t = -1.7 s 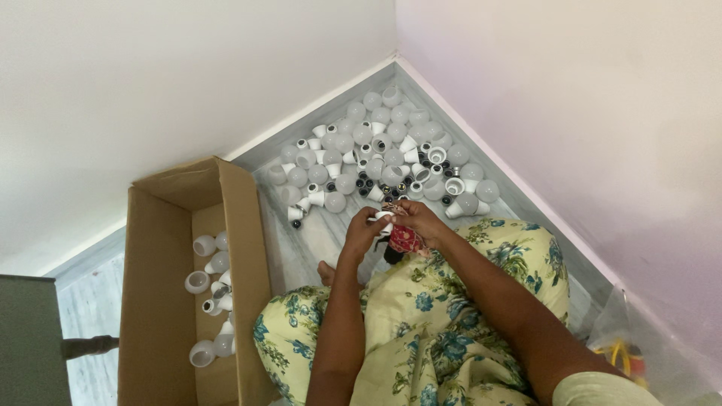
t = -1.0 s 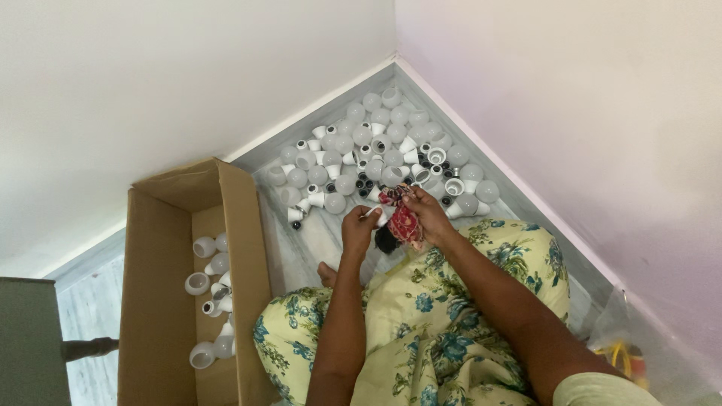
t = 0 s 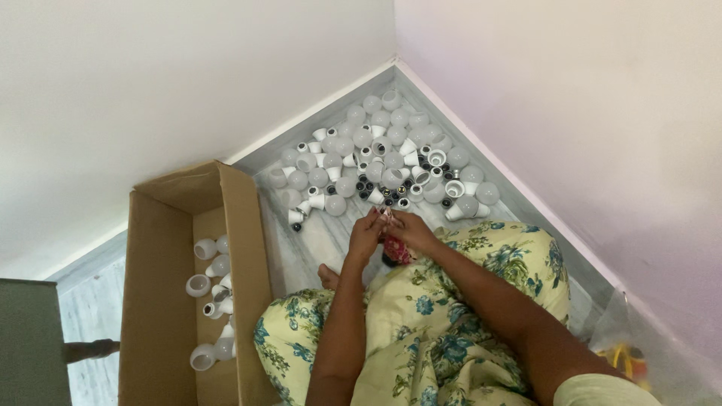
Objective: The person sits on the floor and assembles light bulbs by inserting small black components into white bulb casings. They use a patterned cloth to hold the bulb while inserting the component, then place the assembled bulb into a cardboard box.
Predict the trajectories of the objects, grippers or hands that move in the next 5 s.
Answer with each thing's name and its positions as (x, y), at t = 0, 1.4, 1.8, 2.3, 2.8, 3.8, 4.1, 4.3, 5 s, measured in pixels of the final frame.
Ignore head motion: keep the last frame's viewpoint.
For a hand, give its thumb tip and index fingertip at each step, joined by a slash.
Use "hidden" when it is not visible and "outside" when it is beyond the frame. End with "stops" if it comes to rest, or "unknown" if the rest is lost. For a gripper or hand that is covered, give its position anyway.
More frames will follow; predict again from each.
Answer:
red patterned cloth: (395, 245) (401, 240) (401, 243) (386, 225) (399, 246) (392, 279) (386, 283) (363, 244) (391, 243)
white bulb casing: (382, 221) (387, 212) (386, 213) (383, 225) (391, 238) (381, 255) (374, 254) (361, 252) (192, 283)
left hand: (383, 216)/(389, 219) (389, 224)/(391, 216) (388, 224)/(390, 211) (384, 225)/(383, 220) (388, 232)/(392, 229) (377, 256)/(379, 249) (365, 262)/(369, 254) (359, 250)/(365, 243) (207, 274)/(174, 278)
right hand: (386, 229)/(383, 223) (400, 208)/(392, 222) (399, 214)/(395, 226) (388, 240)/(388, 211) (392, 252)/(390, 225) (382, 266)/(374, 246) (373, 266)/(365, 249) (366, 263)/(360, 232) (381, 229)/(379, 227)

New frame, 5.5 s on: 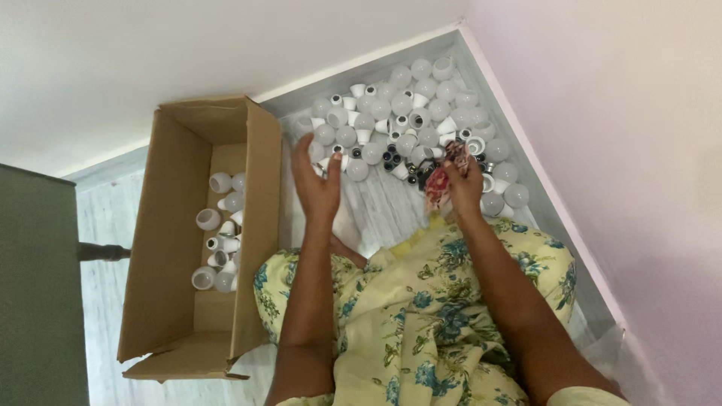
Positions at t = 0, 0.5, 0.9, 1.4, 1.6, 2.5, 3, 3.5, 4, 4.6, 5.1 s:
red patterned cloth: (443, 177) (479, 154) (469, 158) (462, 164) (458, 163) (406, 202) (412, 198) (423, 217) stops
white bulb casing: (419, 196) (419, 196) (419, 196) (443, 169) (440, 178) (394, 150) (403, 142) (412, 139) (413, 143) (414, 138) (413, 145)
left hand: (339, 159)/(311, 140) (439, 255)/(437, 255) (434, 207)/(435, 193) (426, 206)/(431, 200) (420, 203)/(425, 193) (392, 176)/(400, 188) (396, 183)/(403, 182) (404, 194)/(405, 179) (408, 197)/(409, 177) (409, 195)/(408, 177) (403, 190)/(402, 178)
right hand: (447, 163)/(454, 154) (493, 142)/(501, 131) (481, 142)/(482, 131) (467, 145)/(467, 138) (462, 145)/(462, 140) (397, 208)/(398, 189) (404, 198)/(403, 183) (415, 188)/(414, 179) (418, 182)/(415, 182) (419, 179)/(413, 183) (415, 188)/(409, 186)

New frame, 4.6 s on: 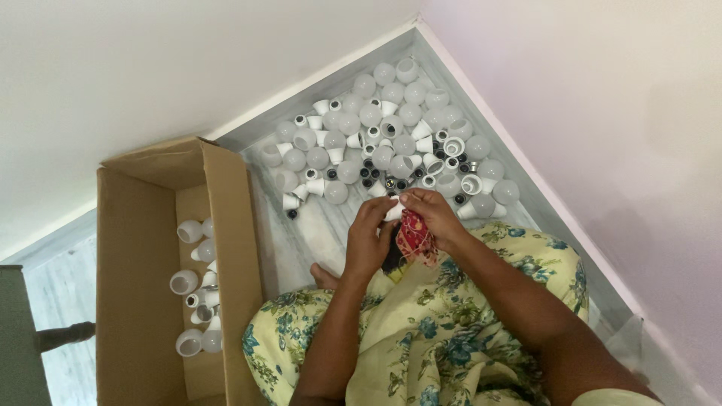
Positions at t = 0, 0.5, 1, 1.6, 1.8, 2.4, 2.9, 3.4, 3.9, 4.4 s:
red patterned cloth: (414, 236) (411, 237) (412, 230) (414, 183) (406, 197) (400, 232) (405, 232) (405, 210) (403, 210) (401, 236)
white bulb casing: (394, 210) (386, 206) (386, 220) (382, 206) (379, 205) (394, 207) (396, 201) (389, 209) stops
left hand: (395, 219)/(392, 199) (388, 212)/(385, 199) (376, 205)/(383, 210) (375, 209)/(375, 207) (377, 211)/(383, 208) (385, 211)/(393, 204) (382, 206)/(390, 198) (383, 206)/(391, 199) (385, 207)/(391, 207) (382, 206)/(389, 207)
right hand: (404, 196)/(398, 201) (401, 207)/(394, 203) (400, 229)/(392, 213) (404, 205)/(393, 190) (386, 225)/(379, 200) (391, 222)/(392, 187) (394, 216)/(393, 189) (393, 225)/(392, 189) stops

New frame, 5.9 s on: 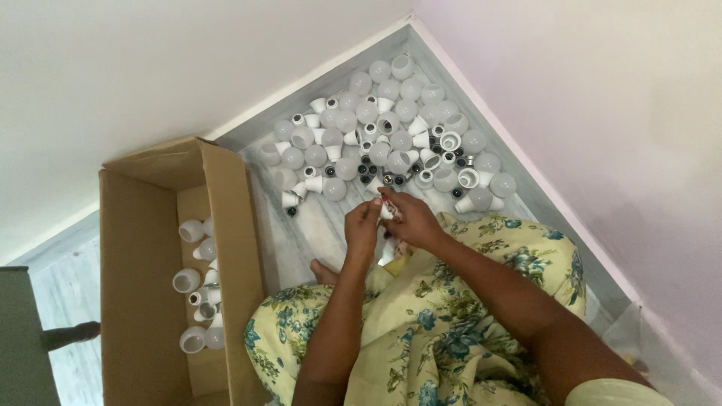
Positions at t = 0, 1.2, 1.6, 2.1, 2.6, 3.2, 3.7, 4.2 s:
red patterned cloth: (396, 226) (395, 209) (397, 191) (402, 211) (403, 205) (398, 224) (394, 189) (399, 233)
white bulb casing: (386, 211) (372, 192) (373, 192) (383, 197) (386, 198) (390, 192) (380, 197) (378, 197)
left hand: (377, 200)/(385, 204) (369, 199)/(371, 195) (371, 199)/(373, 196) (378, 203)/(379, 197) (382, 203)/(381, 196) (382, 202)/(386, 197) (375, 198)/(376, 184) (365, 197)/(369, 190)
right hand: (383, 224)/(381, 187) (388, 204)/(390, 192) (388, 215)/(385, 200) (396, 194)/(394, 187) (397, 193)/(396, 185) (400, 187)/(391, 188) (383, 211)/(380, 184) (379, 215)/(380, 192)

